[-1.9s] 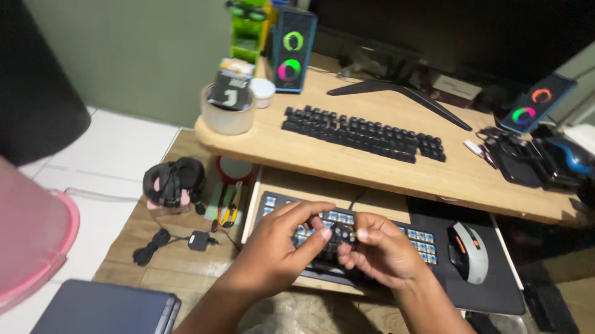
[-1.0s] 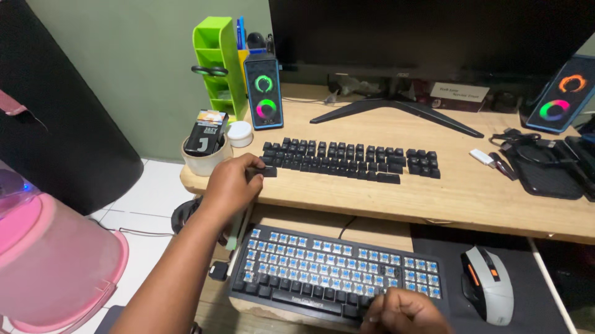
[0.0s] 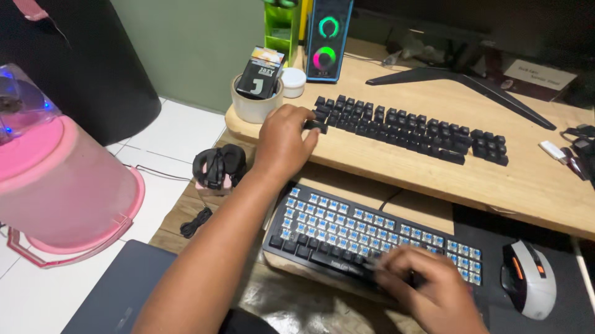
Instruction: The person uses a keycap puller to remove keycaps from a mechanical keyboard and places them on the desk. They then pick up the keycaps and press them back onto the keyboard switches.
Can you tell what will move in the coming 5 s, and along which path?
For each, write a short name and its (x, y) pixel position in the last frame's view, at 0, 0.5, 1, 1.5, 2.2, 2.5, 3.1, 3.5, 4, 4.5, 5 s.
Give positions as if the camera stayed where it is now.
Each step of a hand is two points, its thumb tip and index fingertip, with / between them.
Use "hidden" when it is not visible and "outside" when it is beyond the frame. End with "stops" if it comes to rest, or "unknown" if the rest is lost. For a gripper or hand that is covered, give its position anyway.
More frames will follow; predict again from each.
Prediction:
keycap puller: (374, 266) (356, 251) (337, 235) (317, 217) (386, 285) (398, 272) (426, 279) (420, 278) (415, 284) (409, 283) (401, 282)
small black keycap: (303, 239) hidden hidden hidden (374, 285) (374, 250) (363, 140) (352, 141) (361, 155) (366, 160) (364, 152)
left hand: (315, 131)/(311, 121) (285, 267)/(298, 187) (285, 264)/(295, 183) (288, 264)/(294, 181) (380, 299)/(376, 278) (385, 258)/(378, 241) (356, 158)/(345, 135) (362, 147)/(357, 139) (356, 133)/(346, 134) (359, 158)/(362, 149) (359, 158)/(362, 140)
right hand: (381, 283)/(394, 288) (303, 251)/(309, 237) (301, 256)/(311, 244) (304, 225)/(318, 221) (388, 290)/(393, 296) (408, 279)/(406, 285) (437, 288)/(434, 295) (430, 285)/(426, 291) (425, 287)/(422, 294) (415, 289)/(417, 297) (409, 291)/(408, 298)

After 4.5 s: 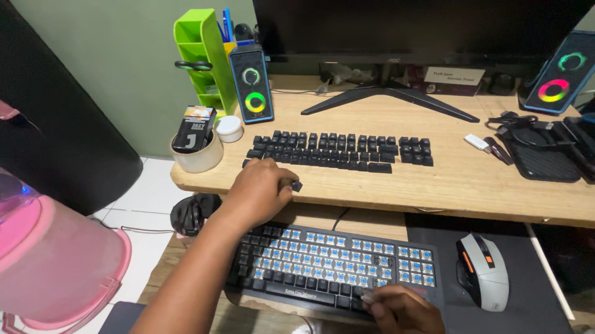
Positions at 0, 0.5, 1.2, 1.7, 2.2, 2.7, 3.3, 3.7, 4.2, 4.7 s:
keycap puller: (368, 296) (363, 296) (359, 298) (361, 298) hidden hidden (296, 277) (345, 298) (366, 301) (365, 301)
small black keycap: (297, 186) (292, 180) (272, 168) stops
small black keycap: (268, 275) (268, 275) (268, 275) (268, 275) hidden hidden (290, 273) (335, 300) (289, 176) (290, 170)
left hand: (288, 187)/(292, 177) (287, 187)/(288, 170) (265, 173)/(267, 164) (261, 180)/(260, 163) (263, 301)/(269, 227) (255, 304)/(266, 227) (278, 305)/(270, 230) (330, 313)/(327, 298) (297, 182)/(286, 174) (292, 175)/(287, 168)
right hand: (374, 301)/(378, 309) (370, 304)/(372, 311) (367, 305)/(371, 312) (367, 303)/(370, 309) (269, 286)/(279, 277) (274, 290)/(280, 280) (286, 283)/(305, 279) (344, 303)/(353, 303) (364, 305)/(371, 309) (365, 310)/(374, 312)

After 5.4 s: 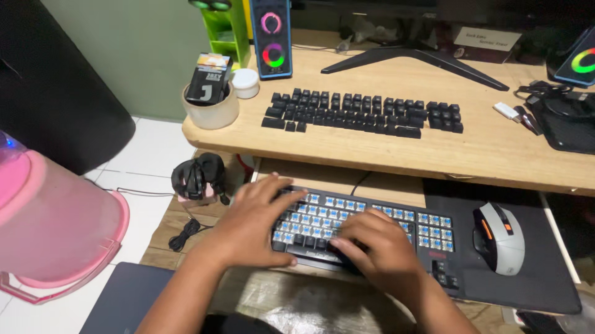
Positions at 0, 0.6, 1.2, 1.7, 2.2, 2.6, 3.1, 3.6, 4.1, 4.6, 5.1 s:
keycap puller: (335, 239) (329, 230) (321, 218) (370, 249) (404, 236) (413, 234) (381, 241) (378, 241) (375, 241) (372, 241) (414, 234)
small black keycap: (298, 239) (304, 229) (311, 215) (359, 250) (316, 127) (318, 133) (316, 127) stops
small black keycap: (310, 242) (310, 242) (310, 242) (310, 242) (310, 242) (310, 242) (310, 242) (324, 242) (342, 241) (361, 241) (337, 148)
left hand: (291, 263)/(306, 189) (281, 267)/(295, 191) (278, 266)/(289, 183) (363, 258)/(358, 244) (327, 133)/(315, 125) (315, 140)/(316, 129) (316, 167)/(312, 134) (294, 270)/(317, 193) (291, 266)/(312, 189) (362, 250)/(361, 230) (352, 155)/(336, 147)
right hand: (337, 245)/(344, 240) (298, 249)/(303, 241) (326, 227)/(339, 218) (373, 255)/(381, 253) (402, 245)/(408, 249) (413, 246)/(416, 249) (387, 251)/(394, 249) (315, 255)/(322, 249) (330, 235)/(337, 228) (375, 248)/(379, 247) (414, 241)/(419, 244)

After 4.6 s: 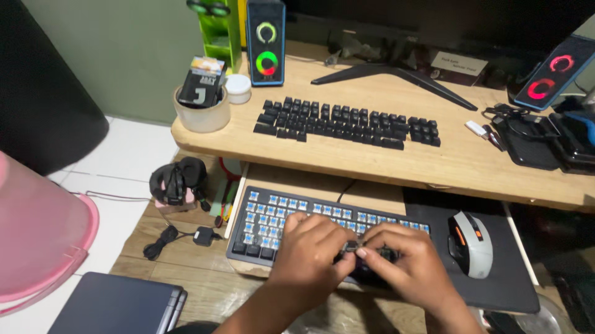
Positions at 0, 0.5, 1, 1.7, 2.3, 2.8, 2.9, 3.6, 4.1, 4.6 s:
keycap puller: (361, 247) (398, 241) (398, 241) (377, 246) hidden hidden hidden (360, 262) (378, 253) (414, 242)
small black keycap: (351, 247) (328, 158) (321, 147) (319, 140) stops
small black keycap: (321, 250) (321, 250) (321, 250) (321, 250) hidden hidden hidden (350, 263) (365, 254) (342, 167)
left hand: (352, 256)/(351, 236) (342, 166)/(327, 158) (318, 157)/(321, 140) (303, 154)/(297, 137) (300, 281)/(321, 206) (296, 282)/(315, 201) (298, 282)/(312, 200) (357, 277)/(349, 252) (375, 261)/(377, 244) (361, 177)/(344, 166)
right hand: (364, 254)/(367, 253) (398, 247)/(403, 250) (398, 248)/(402, 251) (378, 255)/(386, 252) (317, 261)/(322, 255) (321, 265)/(325, 255) (321, 266)/(325, 257) (361, 272)/(367, 270) (376, 261)/(380, 260) (410, 250)/(417, 255)

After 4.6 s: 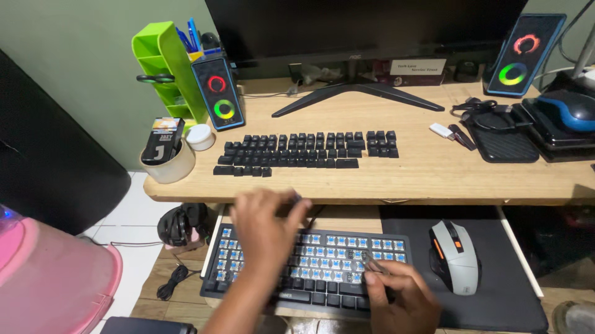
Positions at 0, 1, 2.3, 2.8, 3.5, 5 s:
keycap puller: (374, 264) (367, 272) hidden (309, 263) (373, 248) hidden
small black keycap: (295, 198) (280, 175) (288, 179) stops
small black keycap: (297, 284) (297, 284) hidden (312, 261) (311, 212) (303, 181)
left hand: (308, 206)/(291, 198) (278, 184)/(279, 165) (279, 319)/(285, 237) (290, 308)/(278, 238) (319, 218)/(312, 209) (291, 327)/(306, 244)
right hand: (369, 273)/(379, 277) (364, 281)/(375, 283) (301, 295)/(301, 292) (308, 269)/(319, 264) (370, 257)/(377, 256) (308, 302)/(315, 295)

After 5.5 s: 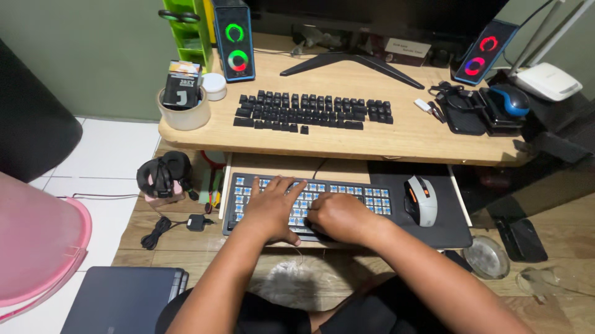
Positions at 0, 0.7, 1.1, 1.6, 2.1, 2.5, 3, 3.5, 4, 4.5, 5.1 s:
keycap puller: hidden (327, 177) (337, 177) (354, 159) (367, 171) (354, 184) (351, 189) (355, 187) (359, 183) (363, 180) (380, 169)
small black keycap: hidden (317, 178) (328, 179) (339, 163) (317, 124) (314, 123) (311, 128) stops
small black keycap: (330, 209) (330, 209) (330, 209) (330, 209) (330, 209) (330, 209) (330, 209) (337, 200) (345, 189) (354, 177) (341, 160)
left hand: (296, 247)/(303, 180) (314, 224)/(301, 168) (334, 184)/(330, 174) (344, 167)/(341, 158) (332, 129)/(320, 113) (314, 127)/(315, 120) (305, 134)/(301, 108) (302, 246)/(319, 185) (308, 244)/(313, 181) (346, 213)/(337, 170) (346, 166)/(339, 156)
right hand: (316, 228)/(317, 223) (328, 184)/(335, 175) (337, 182)/(345, 179) (356, 162)/(360, 162) (367, 176)/(371, 177) (355, 187)/(360, 189) (351, 191)/(356, 191) (320, 224)/(322, 219) (327, 227)/(326, 224) (360, 186)/(371, 182) (376, 177)/(381, 177)

